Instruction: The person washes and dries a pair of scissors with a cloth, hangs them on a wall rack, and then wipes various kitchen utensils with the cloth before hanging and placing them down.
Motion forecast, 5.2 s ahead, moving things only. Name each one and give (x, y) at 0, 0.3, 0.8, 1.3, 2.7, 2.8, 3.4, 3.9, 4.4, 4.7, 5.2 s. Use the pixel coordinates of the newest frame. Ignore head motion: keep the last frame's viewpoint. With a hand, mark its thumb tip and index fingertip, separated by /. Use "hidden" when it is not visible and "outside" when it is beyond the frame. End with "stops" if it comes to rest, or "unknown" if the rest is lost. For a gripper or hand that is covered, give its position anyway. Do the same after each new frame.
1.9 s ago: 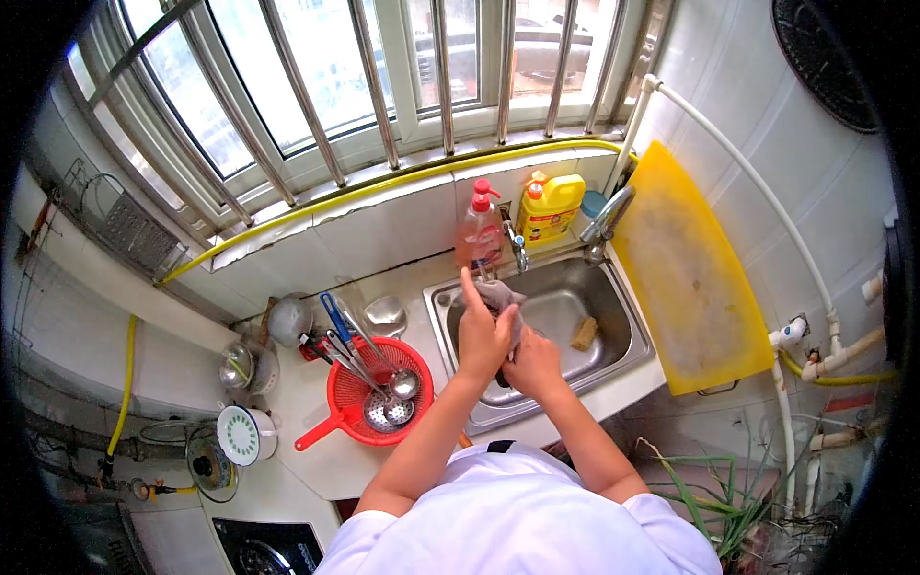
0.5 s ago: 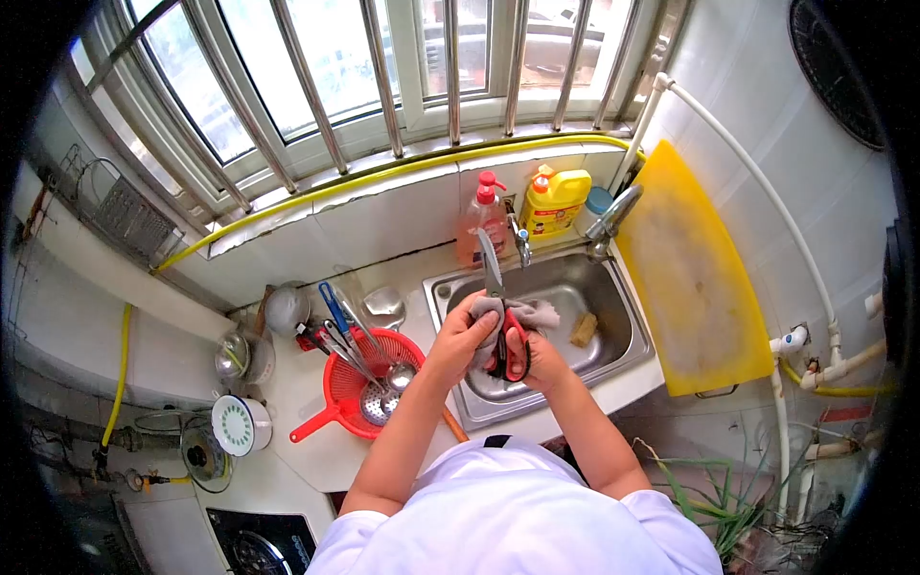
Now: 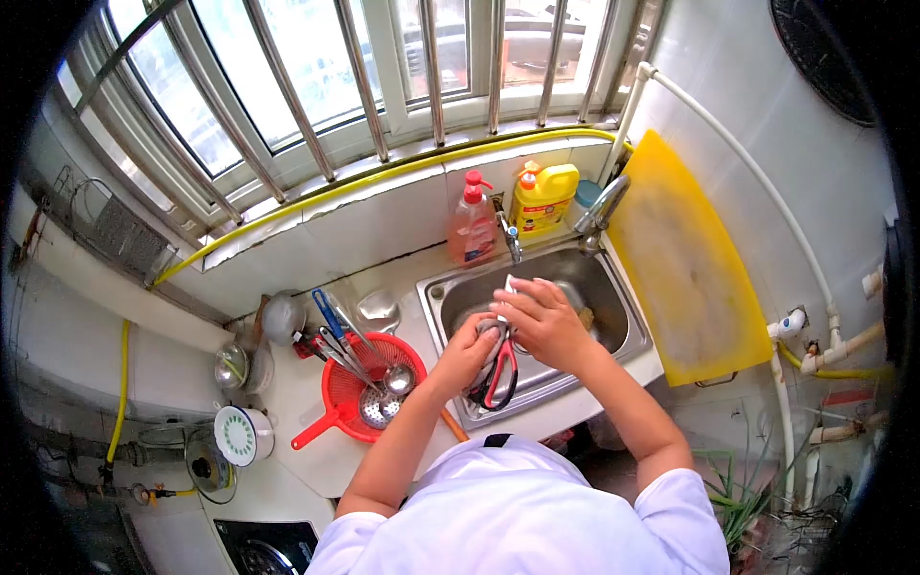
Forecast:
red and black scissors: (499, 359) (483, 357) (491, 312) (512, 308) (505, 312) (501, 313) (506, 310) (518, 313) (510, 316) (509, 318) (512, 303)
gray cloth: (496, 331) (475, 357) (481, 350) (490, 372) (456, 346) (469, 338) (485, 330) (476, 318) (486, 328) (484, 322) (486, 316)
left hand: (494, 329)/(500, 318) (466, 313)/(478, 321) (497, 360)/(487, 331) (502, 378)/(496, 369) (444, 331)/(452, 318) (459, 330)/(464, 313) (493, 322)/(483, 310) (480, 331)/(466, 297) (498, 341)/(481, 321) (488, 334)/(477, 320) (489, 343)/(499, 321)
right hand: (519, 328)/(503, 304) (512, 354)/(505, 336) (501, 344)/(490, 338) (508, 340)/(498, 335) (505, 343)/(503, 337) (498, 346)/(497, 340) (499, 355)/(507, 355) (507, 346)/(510, 344) (501, 355)/(509, 356) (496, 351)/(508, 354) (494, 357)/(490, 344)

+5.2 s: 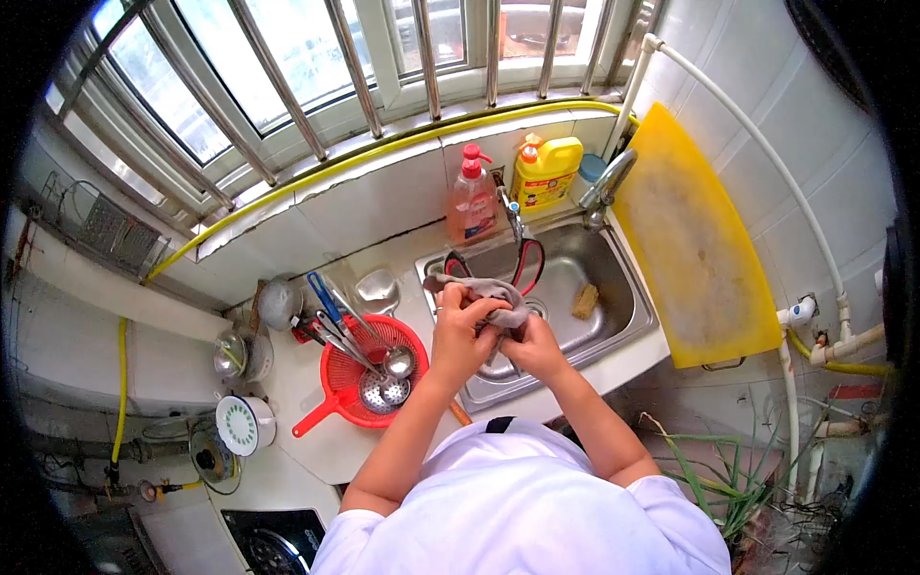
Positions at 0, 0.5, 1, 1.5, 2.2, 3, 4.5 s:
red and black scissors: (513, 283) (510, 298) (515, 299) (507, 299) (492, 310) (468, 335) (145, 508)
gray cloth: (486, 298) (461, 297) (490, 297) (477, 287) (452, 275) (475, 276) (181, 507)
left hand: (489, 326)/(500, 303) (440, 286)/(434, 269) (507, 313)/(467, 268) (490, 298)/(459, 272) (461, 279)/(445, 257) (454, 275)/(472, 252) (160, 521)/(148, 483)
right hand: (495, 340)/(491, 326) (502, 336)/(505, 333) (500, 342)/(499, 331) (490, 341)/(495, 332) (484, 354)/(490, 351) (484, 366)/(471, 382) (172, 496)/(179, 493)

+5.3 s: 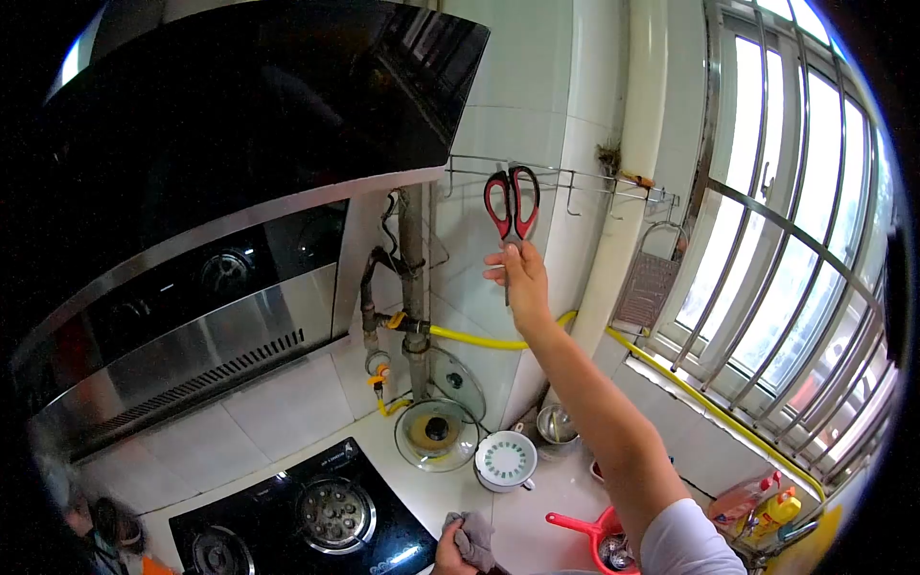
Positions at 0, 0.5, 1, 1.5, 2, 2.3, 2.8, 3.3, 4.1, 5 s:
red and black scissors: (512, 224) (499, 230) (466, 218) (458, 226) stops
gray cloth: (473, 538) (482, 534) (477, 533) (474, 542) (492, 549) (503, 541) (579, 562) (611, 553) (584, 544) (639, 493)
perforated steel ladle with black-trimmed handle: (628, 532) (628, 532) (628, 532) (628, 532) (628, 532) (628, 532) (628, 532) (628, 532) (632, 528) (653, 522)
left hand: (450, 512)/(465, 531) (470, 507)/(469, 532) (462, 508)/(467, 531) (461, 516)/(465, 536) (481, 523)/(489, 538) (485, 527)/(496, 520) (569, 546)/(578, 540) (597, 536)/(608, 533) (570, 526)/(583, 524) (626, 483)/(636, 472)
right hand: (512, 245)/(500, 246) (501, 256)/(492, 257) (470, 237)/(466, 237) (456, 249)/(460, 248) (501, 300)/(498, 284) (708, 540)/(692, 546) unknown

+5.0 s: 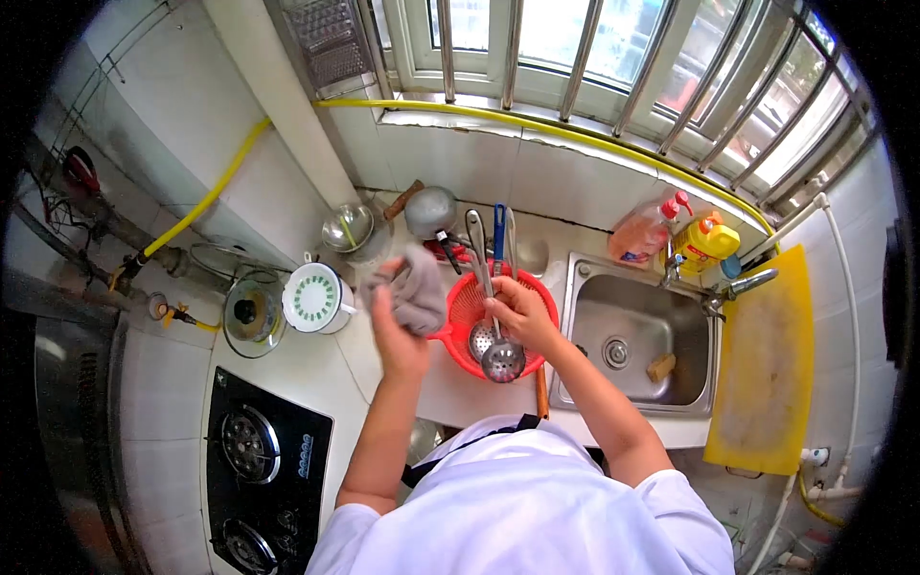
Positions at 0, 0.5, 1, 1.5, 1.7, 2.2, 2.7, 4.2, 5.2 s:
gray cloth: (414, 292) (503, 248) (464, 225) (528, 270) (528, 273) (496, 256) (496, 285) (548, 345) (507, 269)
perforated steel ladle with black-trimmed handle: (492, 309) (520, 345) (532, 340) (538, 326) (536, 318) (526, 336) (528, 329) (551, 319) (565, 306)
left hand: (374, 289)/(396, 263) (529, 246)/(497, 221) (490, 217)/(469, 224) (511, 268)/(526, 252) (559, 294)/(515, 227) (528, 248)/(505, 248) (504, 260)/(497, 239) (523, 333)/(549, 303) (541, 325)/(538, 269)
right hand: (489, 301)/(484, 289) (516, 337)/(504, 325) (534, 343)/(514, 333) (545, 323)/(523, 329) (543, 320)/(520, 333) (532, 343)/(511, 361) (533, 332)/(514, 350) (572, 323)/(570, 313) (589, 328)/(593, 319)

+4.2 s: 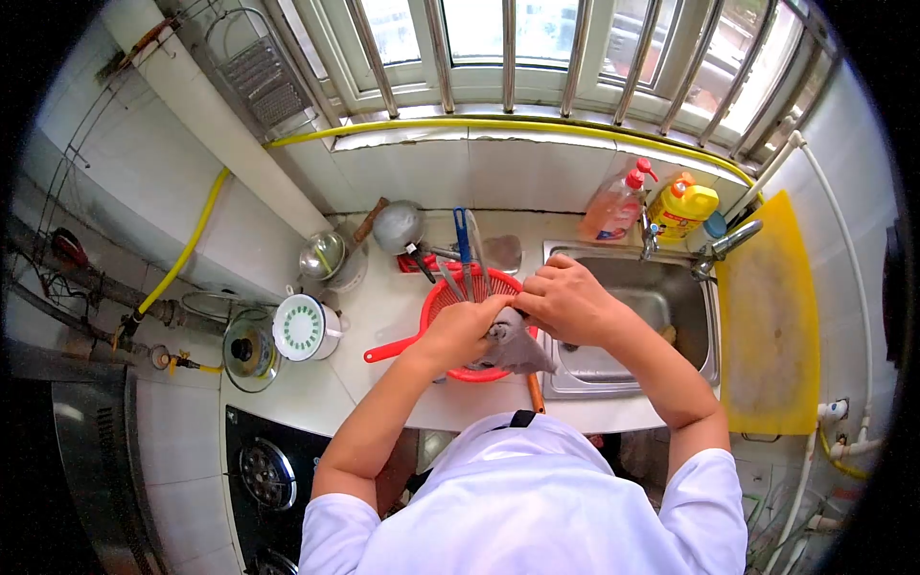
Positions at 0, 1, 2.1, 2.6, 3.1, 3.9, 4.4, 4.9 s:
gray cloth: (515, 342) (442, 277) (389, 272) (450, 263) (463, 283) (433, 245) (397, 268) (440, 260)
perforated steel ladle with black-trimmed handle: (512, 316) (516, 302) (520, 307) (494, 340) (495, 344) (468, 319) (473, 303) (467, 325)
left hand: (488, 334)/(509, 299) (488, 326)/(470, 272) (326, 260)/(354, 237) (481, 309)/(460, 262) (449, 288)/(466, 254) (423, 252)/(414, 225) (382, 261)/(378, 234) (442, 274)/(433, 258)
right hand: (532, 317)/(527, 307) (551, 320)/(556, 309) (548, 352)/(521, 358) (528, 364)/(500, 377) (529, 382)/(503, 397) (500, 355)/(481, 369) (507, 339)/(493, 352) (497, 364)/(480, 381)

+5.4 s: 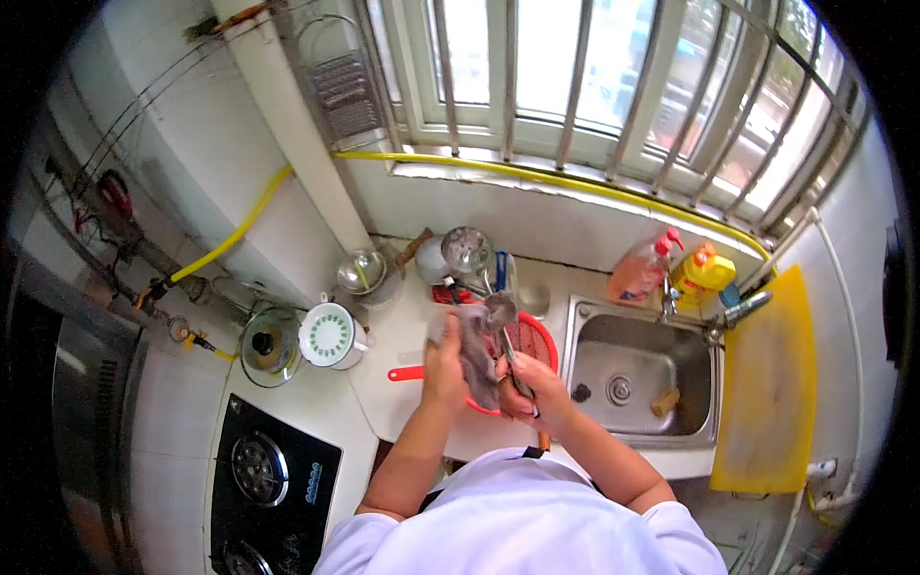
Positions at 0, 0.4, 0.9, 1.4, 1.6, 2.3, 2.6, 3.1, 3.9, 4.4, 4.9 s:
gray cloth: (471, 352) (347, 327) (277, 343) (256, 366) (279, 401) (304, 421) (308, 421) (329, 395) (417, 417) (401, 386) (426, 330)
perforated steel ladle with black-trimmed handle: (494, 313) (408, 354) (323, 317) (168, 230) (156, 218) (168, 210) (174, 192) (164, 207) stops
solid steel soup ladle: (519, 343) (519, 343) (519, 343) (519, 343) (519, 343) (519, 343) (519, 343) (519, 343) (496, 353) (484, 354) (472, 386)
left hand: (453, 318)/(464, 307) (338, 319)/(320, 291) (253, 337)/(249, 327) (233, 367)/(239, 349) (254, 395)/(266, 384) (281, 410)/(290, 400) (287, 411)/(297, 403) (326, 404)/(326, 384) (408, 425)/(408, 401) (370, 395)/(380, 361) (424, 333)/(394, 300)
right hand: (523, 359)/(505, 374) (437, 394)/(429, 404) (282, 344)/(273, 324) (127, 209)/(137, 223) (116, 196)/(126, 207) (129, 183)/(139, 195) (143, 176)/(151, 173) (330, 396)/(320, 371) (498, 348)/(499, 345) (480, 354)/(484, 354) (457, 397)/(455, 396)

